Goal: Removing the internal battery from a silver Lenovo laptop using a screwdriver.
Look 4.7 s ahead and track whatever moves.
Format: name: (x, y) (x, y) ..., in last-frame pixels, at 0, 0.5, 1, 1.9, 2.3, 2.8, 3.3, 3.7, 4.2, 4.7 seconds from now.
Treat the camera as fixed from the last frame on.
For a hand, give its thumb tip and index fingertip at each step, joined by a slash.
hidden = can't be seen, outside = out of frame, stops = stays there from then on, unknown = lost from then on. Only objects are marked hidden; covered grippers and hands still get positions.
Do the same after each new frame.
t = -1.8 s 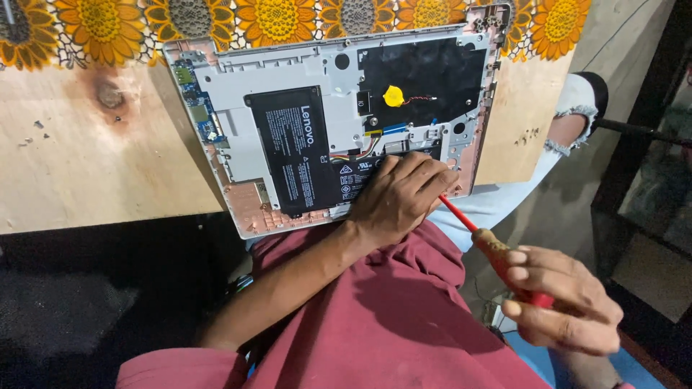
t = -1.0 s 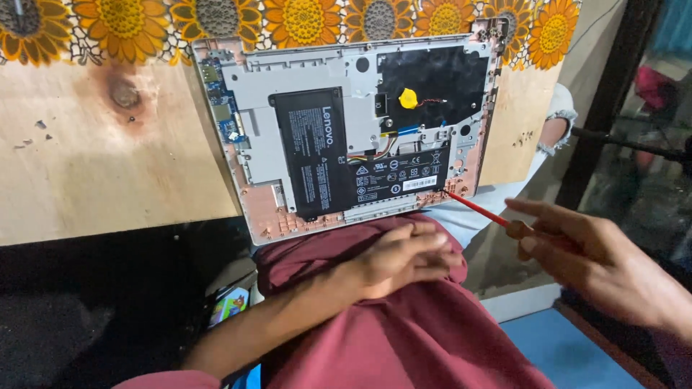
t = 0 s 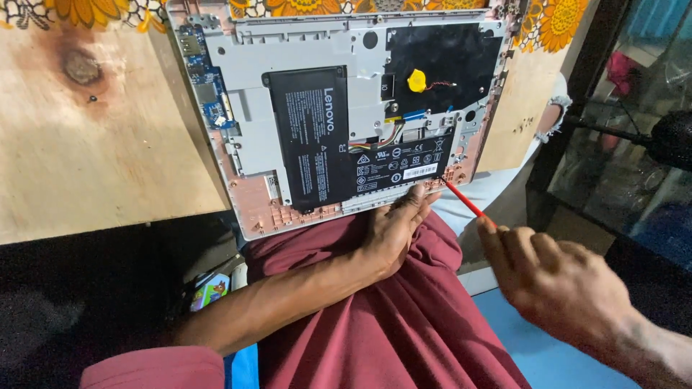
red and tan screwdriver: (492, 227) (518, 245) (532, 247) (546, 249) (532, 243) (518, 249) (533, 237) (537, 243) (542, 235) (543, 247)
left hand: (420, 194)/(430, 192) (466, 258)/(472, 274) (497, 223)/(511, 223) (469, 196)/(494, 172) (470, 190)/(488, 174) (463, 185)/(487, 169) (469, 179)/(483, 168) (468, 181)/(483, 169) (473, 184)/(481, 176) (472, 183)/(486, 177)
right hand: (521, 246)/(490, 209) (529, 246)/(539, 226) (527, 256)/(540, 239) (518, 247)/(540, 233) (470, 205)/(496, 204) (464, 204)/(480, 208) (469, 196)/(489, 197) (470, 203)/(486, 205) (484, 207)/(505, 201) (491, 208)/(508, 207)

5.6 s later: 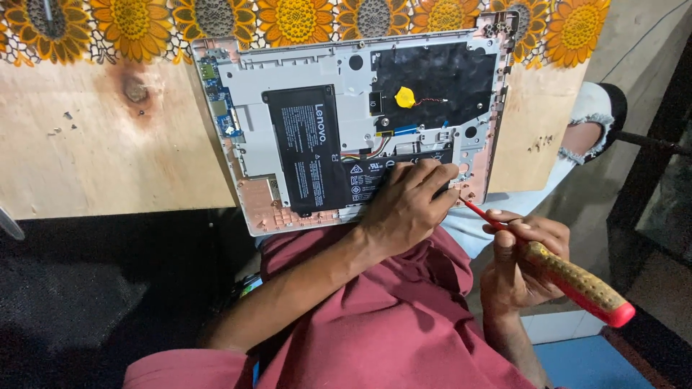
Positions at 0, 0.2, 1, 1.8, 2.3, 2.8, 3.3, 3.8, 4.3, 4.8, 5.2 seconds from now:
red and tan screwdriver: (546, 261) (547, 260) (539, 243) (319, 137) (242, 120) (223, 127) (219, 122) (196, 131) (223, 110) (241, 105) (241, 94)
left hand: (454, 201)/(454, 190) (458, 197)/(455, 188) (143, 136)/(137, 127) (118, 141)/(104, 130) (105, 148)/(81, 132) (109, 150)/(84, 133) (209, 142)/(177, 109) (235, 129)/(220, 109) (249, 123)/(193, 95) (260, 121)/(215, 91) (254, 124)/(204, 78)
right hand: (503, 238)/(521, 230) (506, 236)/(523, 227) (522, 225)/(567, 221) (326, 128)/(366, 144) (259, 108)/(228, 120) (231, 120)/(207, 130) (229, 156)/(211, 110) (240, 154)/(175, 169) (194, 149)/(201, 103) (217, 137)/(214, 122) (219, 140)/(211, 111)

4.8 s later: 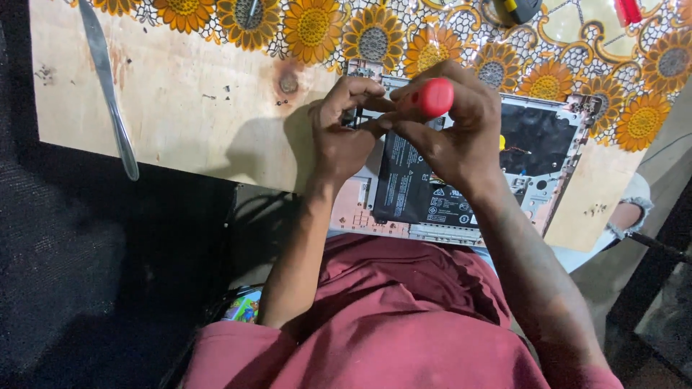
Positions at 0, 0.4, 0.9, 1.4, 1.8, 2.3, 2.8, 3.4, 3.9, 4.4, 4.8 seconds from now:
red and tan screwdriver: (422, 104) (428, 95) (414, 102) (434, 90) (434, 88) (444, 80) (477, 86) (525, 81) (557, 116) (541, 134) (525, 129)
left hand: (396, 125)/(382, 92) (389, 126)/(383, 80) (390, 121)/(379, 69) (383, 124)/(379, 72) (386, 123)/(382, 80) (387, 113)/(383, 82) (382, 111)/(383, 83) (390, 118)/(388, 108) (274, 126)/(273, 112) (279, 125)/(281, 111) (280, 122)/(282, 108)
right hand: (384, 124)/(399, 110) (387, 126)/(399, 102) (377, 123)/(393, 107) (387, 119)/(395, 104) (393, 118)/(404, 97) (401, 116)/(405, 91) (421, 110)/(426, 90) (453, 108)/(465, 82) (498, 122)/(507, 102) (487, 130)/(496, 117) (478, 128)/(485, 114)

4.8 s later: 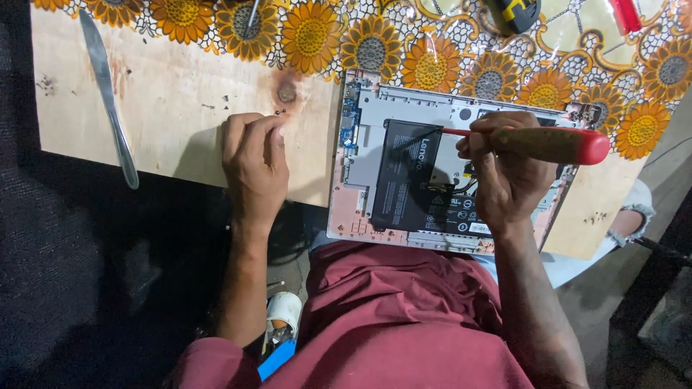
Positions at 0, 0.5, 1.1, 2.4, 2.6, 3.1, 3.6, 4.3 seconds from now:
red and tan screwdriver: (524, 142) (506, 147) hidden (526, 124) (529, 130) (538, 147) (529, 121) (518, 139)
left hand: (280, 132)/(282, 119) (271, 137)/(272, 119) (494, 167)/(559, 161) (552, 179)/(546, 170) (513, 168)/(566, 162) (532, 167)/(563, 147) (515, 169)/(561, 154) (516, 172)/(538, 116)
right hand: (477, 139)/(484, 125) (463, 155)/(463, 135) (481, 168)/(486, 163) (478, 152)/(482, 142) (479, 148)/(479, 139) (470, 144)/(486, 130) (478, 143)/(479, 130) (462, 148)/(477, 124)

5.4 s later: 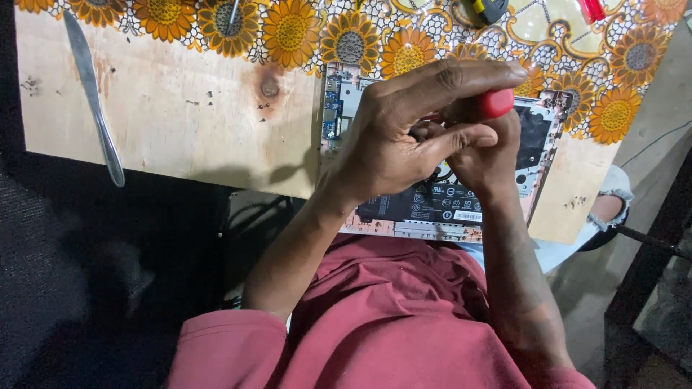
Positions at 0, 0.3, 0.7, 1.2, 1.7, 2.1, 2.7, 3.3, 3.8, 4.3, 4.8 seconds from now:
red and tan screwdriver: (482, 106) (507, 106) (524, 127) (544, 126) (533, 142) (536, 146) (480, 217) (450, 258) (411, 299) (420, 273) (426, 269)
small black screw: hidden hidden hidden hidden hidden (266, 129) hidden hidden hidden (263, 108) (263, 108)
left hand: (493, 142)/(508, 76) (464, 119)/(466, 69) (410, 118)/(418, 107) (385, 136)/(391, 118) (258, 138)/(262, 127) (262, 142)/(263, 122) (260, 126)/(263, 118) (258, 117)/(262, 108) (261, 119)/(265, 108) (259, 121)/(253, 103) (259, 111)/(262, 106)
right hand: (429, 127)/(447, 116) (442, 127)/(439, 111) (453, 120)/(452, 111) (464, 134)/(477, 114) (447, 147)/(463, 130) (450, 149)/(466, 130) (414, 208)/(416, 201) (407, 235)/(409, 242) (385, 274)/(375, 260) (387, 251)/(382, 251) (394, 246)/(384, 243)

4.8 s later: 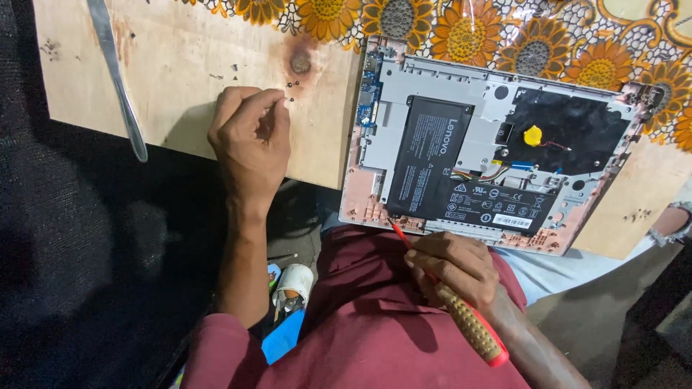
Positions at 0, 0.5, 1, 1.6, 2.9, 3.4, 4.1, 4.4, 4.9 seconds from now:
red and tan screwdriver: (452, 298) (455, 295) (458, 294) (400, 225) (402, 263) (409, 268) (423, 281) (408, 299) (422, 286)
left hand: (280, 101)/(284, 95) (280, 113)/(286, 106) (283, 114)/(283, 114) (419, 354)/(448, 354) (425, 341)/(415, 352) (428, 345)/(441, 344) (433, 334)/(438, 340) (429, 315)/(432, 314) (430, 297)/(429, 291)
right hand: (419, 269)/(407, 259) (421, 253)/(414, 255) (420, 247)/(415, 249) (408, 265)/(394, 236) (396, 250)/(392, 239) (396, 258)/(392, 245) (393, 255)/(390, 242) (399, 263)/(395, 242) (397, 255)/(394, 235)

